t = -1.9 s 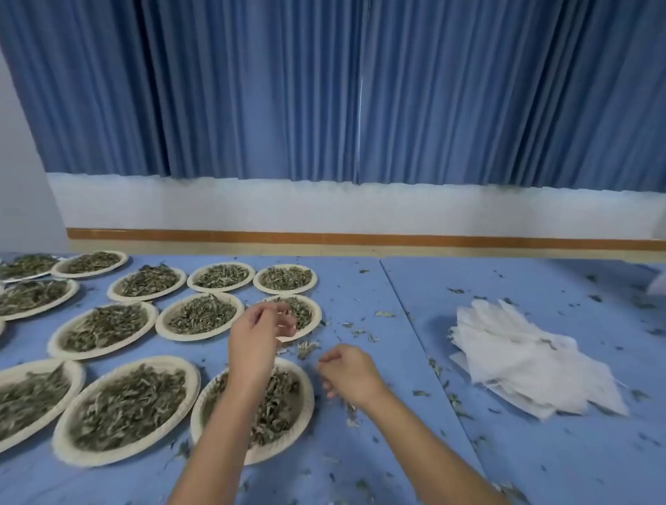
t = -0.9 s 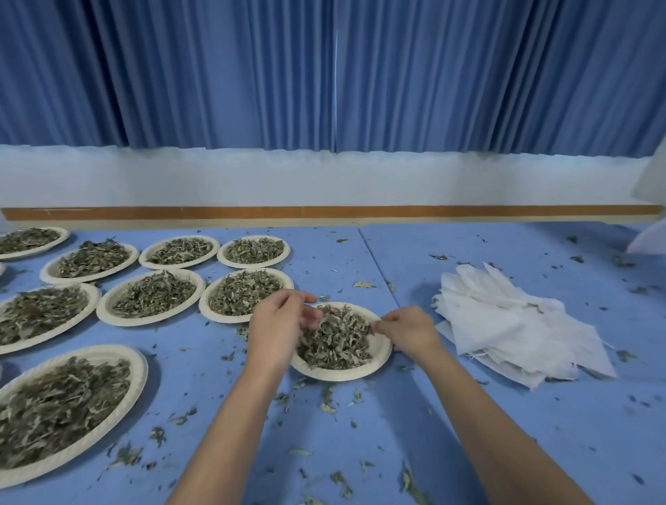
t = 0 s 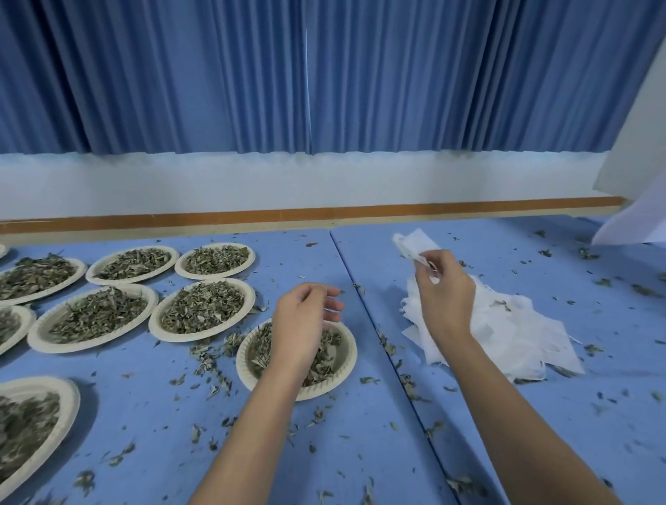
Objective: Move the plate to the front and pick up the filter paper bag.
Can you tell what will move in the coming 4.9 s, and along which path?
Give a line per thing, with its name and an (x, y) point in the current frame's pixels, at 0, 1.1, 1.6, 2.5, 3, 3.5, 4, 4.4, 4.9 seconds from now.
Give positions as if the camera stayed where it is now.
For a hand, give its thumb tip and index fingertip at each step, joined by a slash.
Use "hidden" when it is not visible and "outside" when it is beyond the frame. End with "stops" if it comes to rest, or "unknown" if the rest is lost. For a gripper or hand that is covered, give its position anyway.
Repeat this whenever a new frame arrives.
white filter paper bag: (417, 247) (264, 269) (270, 286) (280, 290) (267, 282) (280, 283) (279, 302) (274, 298) (282, 302)
left hand: (318, 287)/(340, 292) (272, 294)/(260, 291) (260, 297)/(262, 292) (254, 317)/(254, 301) (247, 300)/(248, 298) (261, 290)/(249, 295) (272, 293)/(250, 296) (258, 299)/(257, 299) (268, 294)/(278, 298)
right hand: (422, 262)/(421, 258) (297, 293)/(286, 287) (296, 299)/(287, 289) (291, 302)/(285, 294) (292, 294)/(290, 286) (322, 284)/(319, 282) (307, 299)/(308, 301) (304, 300)/(305, 297) (297, 295)/(293, 296)

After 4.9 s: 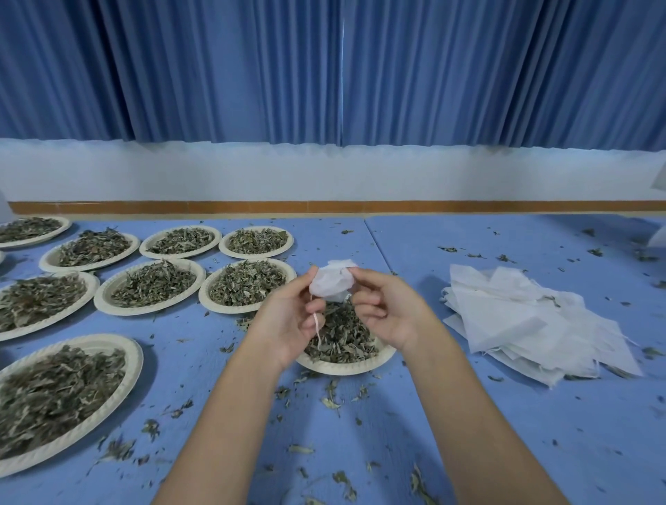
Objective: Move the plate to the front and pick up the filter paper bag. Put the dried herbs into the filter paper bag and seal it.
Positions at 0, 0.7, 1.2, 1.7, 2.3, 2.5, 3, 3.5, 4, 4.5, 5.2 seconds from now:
white filter paper bag: (332, 279) (314, 248) (315, 252) (327, 261) (331, 286) (332, 279) (309, 269) (305, 274) (313, 289) (311, 281) (309, 270)
clump of dried herbs: hidden hidden hidden hidden hidden hidden hidden (340, 306) (351, 294) (339, 291) (344, 288)
left hand: (319, 271)/(329, 275) (319, 274)/(305, 292) (320, 270)/(304, 274) (315, 307)/(320, 294) (311, 287)/(317, 270) (317, 276)/(318, 263) (287, 260)/(288, 256) (282, 266)/(280, 260) (295, 281)/(290, 274) (311, 275)/(322, 287) (349, 288)/(336, 284)
right hand: (345, 274)/(343, 274) (331, 272)/(334, 278) (331, 277)/(326, 262) (354, 276)/(347, 251) (347, 277)/(350, 282) (343, 273)/(344, 286) (306, 322)/(322, 298) (343, 297)/(343, 286) (350, 283)/(357, 275) (339, 285)/(346, 276) (342, 292)/(348, 279)

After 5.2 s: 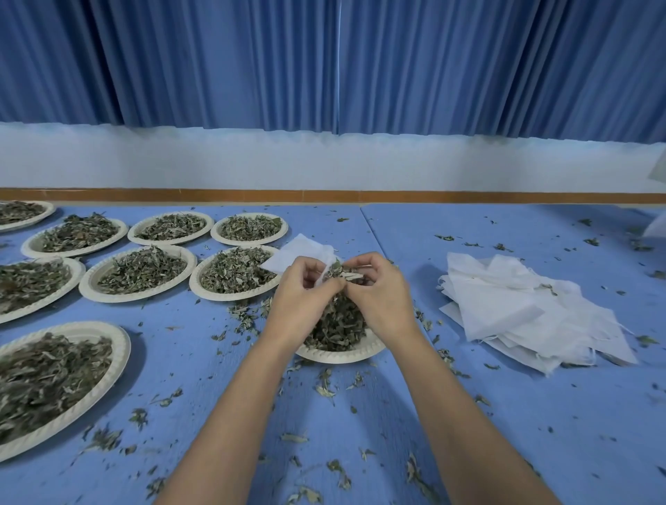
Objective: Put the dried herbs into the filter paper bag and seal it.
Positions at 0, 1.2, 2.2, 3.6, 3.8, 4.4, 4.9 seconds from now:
white filter paper bag: (303, 256) (316, 252) (326, 247) (326, 266) (319, 270) (334, 272) (329, 274)
clump of dried herbs: (339, 275) (328, 281) (334, 280) (325, 277) (320, 284) (333, 274) (327, 278)
left hand: (345, 275)/(331, 270) (330, 278)/(332, 270) (347, 283)/(341, 256) (319, 271)/(316, 264) (298, 275)/(301, 265) (320, 264)/(325, 265) (314, 270)/(320, 263)
right hand: (337, 279)/(343, 266) (346, 270)/(340, 267) (353, 265)/(356, 269) (334, 268)/(332, 279) (326, 278)/(329, 288) (333, 271)/(340, 267) (334, 266)/(339, 265)

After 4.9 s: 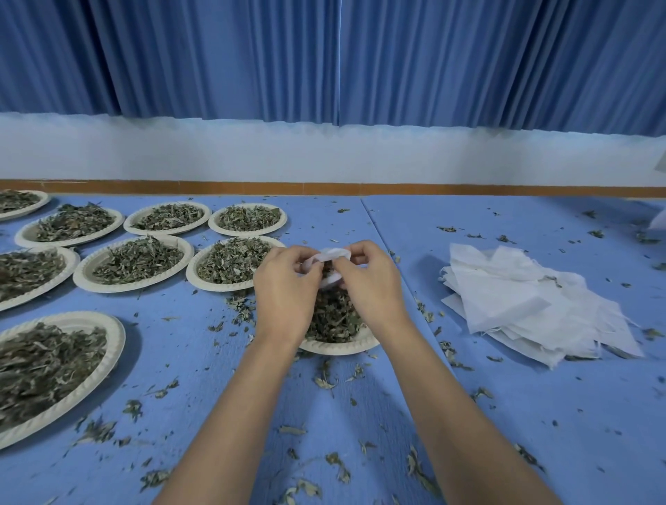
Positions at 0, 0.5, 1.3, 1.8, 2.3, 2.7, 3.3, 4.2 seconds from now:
white filter paper bag: (329, 263) (312, 259) (308, 257) (325, 256) (301, 248) (302, 243) (314, 243) (332, 268)
clump of dried herbs: (327, 268) (312, 260) (304, 259) hidden hidden hidden hidden hidden
clump of dried herbs: hidden hidden (330, 288) (330, 277) (344, 273) (332, 277) stops
left hand: (313, 260)/(319, 253) (300, 244)/(301, 247) (290, 247)/(283, 237) (315, 251)/(323, 247) (354, 287)/(343, 261) (347, 280)/(333, 267) (343, 277)/(333, 267) (345, 294)/(333, 251)
right hand: (334, 256)/(338, 255) (332, 252)/(337, 248) (340, 281)/(336, 274) (334, 272)/(332, 262) (342, 265)/(355, 258) (344, 270)/(337, 275) (347, 264)/(341, 262) (353, 252)/(350, 253)

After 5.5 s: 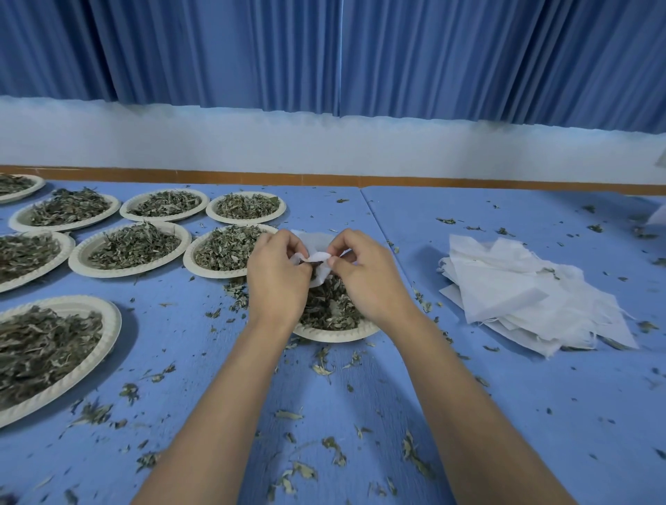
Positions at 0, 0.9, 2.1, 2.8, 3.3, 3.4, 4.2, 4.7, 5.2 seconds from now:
white filter paper bag: (316, 256) (310, 244) (302, 241) (318, 240) (333, 249) (313, 247) (307, 252) (312, 256) (323, 257)
clump of dried herbs: hidden hidden (336, 295) (346, 287) (345, 266) (347, 266) (343, 268) (341, 262) (333, 265)
left hand: (297, 263)/(304, 255) (303, 235)/(292, 234) (287, 225)/(279, 233) (304, 228)/(299, 233) (330, 249)/(333, 248) (334, 255)/(337, 254) (360, 277)/(344, 258) (337, 268)/(331, 258) (332, 262)/(326, 255)
right hand: (330, 257)/(330, 261) (304, 296)/(335, 277) (334, 303)/(333, 284) (349, 286)/(344, 275) (345, 265)/(340, 252) (350, 262)/(343, 251) (350, 266)/(351, 259) (360, 259)/(344, 249) (347, 251)/(339, 248)

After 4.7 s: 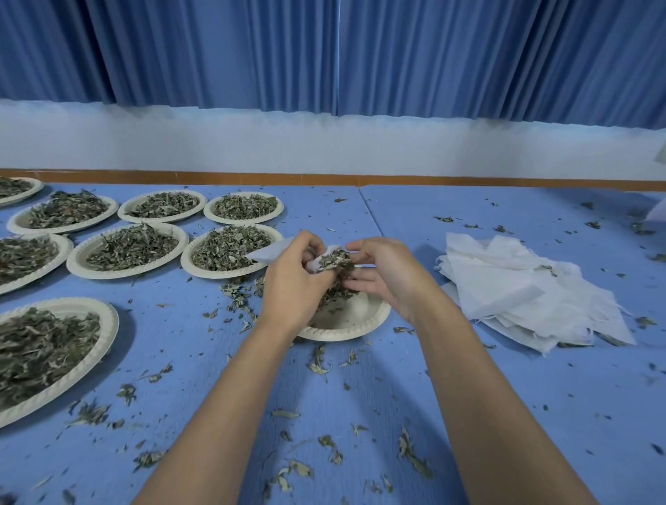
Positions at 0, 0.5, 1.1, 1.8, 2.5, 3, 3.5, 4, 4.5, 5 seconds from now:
white filter paper bag: (308, 255) (319, 256) (324, 253) (315, 255) (326, 255) (314, 259) (323, 257) (301, 244) (299, 247) (299, 242)
clump of dried herbs: (337, 261) (330, 264) (331, 257) (321, 267) (330, 258) (313, 272) (323, 255) (300, 244) (298, 246) (299, 241)
left hand: (333, 267)/(327, 257) (328, 261)/(321, 255) (328, 263)/(324, 246) (305, 261)/(308, 256) (338, 265)/(321, 250) (294, 262)/(298, 262) (318, 264)/(314, 248) (293, 242)/(290, 232) (290, 239)/(287, 233) (289, 238)/(286, 228)
right hand: (356, 257)/(340, 248) (343, 250)/(335, 247) (351, 248)/(345, 248) (343, 257)/(331, 257) (348, 252)/(341, 252) (331, 265)/(325, 266) (321, 262)/(336, 249) (331, 245)/(329, 245) (286, 300)/(291, 277) (313, 306)/(316, 263)

